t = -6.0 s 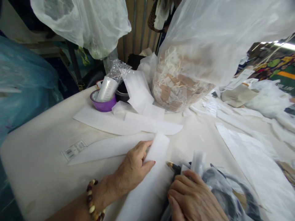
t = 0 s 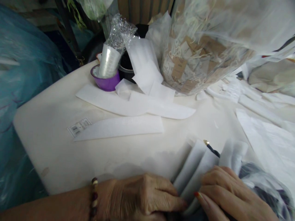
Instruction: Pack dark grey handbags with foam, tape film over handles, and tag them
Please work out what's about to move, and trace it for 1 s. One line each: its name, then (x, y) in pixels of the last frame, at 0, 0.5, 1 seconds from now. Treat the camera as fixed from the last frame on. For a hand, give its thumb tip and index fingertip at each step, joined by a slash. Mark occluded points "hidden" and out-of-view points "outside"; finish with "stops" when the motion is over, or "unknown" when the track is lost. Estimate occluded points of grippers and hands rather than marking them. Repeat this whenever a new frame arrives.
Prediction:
dark grey handbag: (247, 193) (246, 190) (250, 204)
long white foam strip: (189, 169) (191, 166) (193, 165)
left hand: outside/(188, 212) outside (177, 211)/outside

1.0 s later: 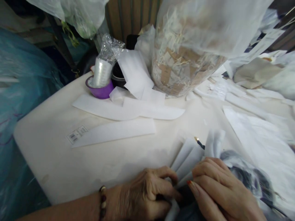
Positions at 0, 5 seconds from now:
dark grey handbag: (228, 187) outside
left hand: (169, 202)/(184, 211) outside

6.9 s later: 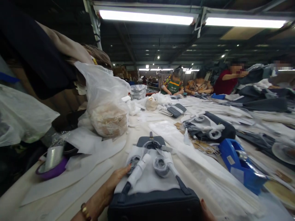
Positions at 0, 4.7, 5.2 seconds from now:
dark grey handbag: (153, 183) (180, 192) (180, 192)
left hand: (132, 163)/(136, 170) (134, 167)/(140, 150) (127, 153)/(133, 152)

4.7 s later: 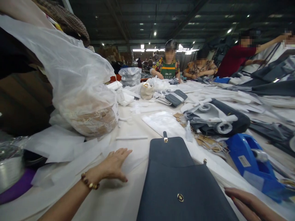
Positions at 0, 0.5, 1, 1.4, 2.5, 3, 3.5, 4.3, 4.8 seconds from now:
dark grey handbag: (180, 187) (180, 187) (180, 187) (180, 187) (174, 194) (174, 199) (174, 201) (174, 202) (174, 199)
translucent white wrapping sheet: (136, 157) (130, 161) (128, 147) (191, 199) (181, 189) (176, 191) (176, 192) (175, 193) (174, 193)
left hand: (122, 178)/(131, 152) (111, 163)/(120, 159) (86, 143)/(100, 149) (149, 166)/(146, 166) (178, 190)/(173, 169) (176, 197)/(163, 175) (172, 194)/(162, 171) (168, 195)/(159, 174) (162, 197)/(160, 173)

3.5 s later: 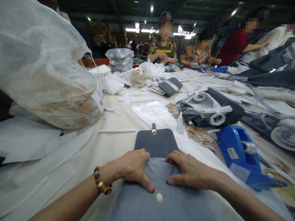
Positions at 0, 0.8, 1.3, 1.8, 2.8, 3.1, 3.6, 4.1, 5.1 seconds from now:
dark grey handbag: (160, 192) (160, 193) (161, 190) (163, 174) (171, 179) (163, 171) (167, 185) (166, 187) (168, 197)
translucent white wrapping sheet: (160, 190) (159, 192) (158, 191) (165, 178) (166, 182) (160, 178) (167, 187) (170, 192) (164, 202)
thin white foam rod: (118, 131) (118, 131) (118, 131) (118, 131) (124, 131) (124, 132) (148, 157) hidden hidden
left hand: (154, 195)/(147, 168) (150, 197)/(143, 172) (143, 198)/(144, 169) (168, 193)/(160, 169) (169, 190)/(159, 170) (167, 188)/(163, 166) (168, 195)/(160, 169) (166, 195)/(158, 172) (168, 201)/(161, 167)
right hand: (168, 183)/(168, 165) (171, 180)/(176, 174) (173, 181)/(172, 171) (172, 173)/(172, 166) (140, 136)/(136, 133) (126, 134)/(126, 130) (164, 160)/(162, 159) (172, 169)/(164, 175) (154, 143)/(156, 141)

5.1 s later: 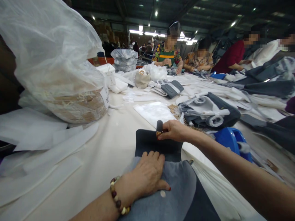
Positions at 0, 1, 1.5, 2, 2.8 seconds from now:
dark grey handbag: (168, 190) outside outside outside outside
translucent white wrapping sheet: (168, 190) outside outside (143, 209) (145, 219)
left hand: (172, 189)/(165, 161) outside outside (121, 188)/(125, 193) (134, 191)/(144, 183)
right hand: (160, 138)/(161, 137) (183, 195)/(170, 191) (180, 206)/(169, 197) (176, 215)/(164, 203) outside/(166, 220)

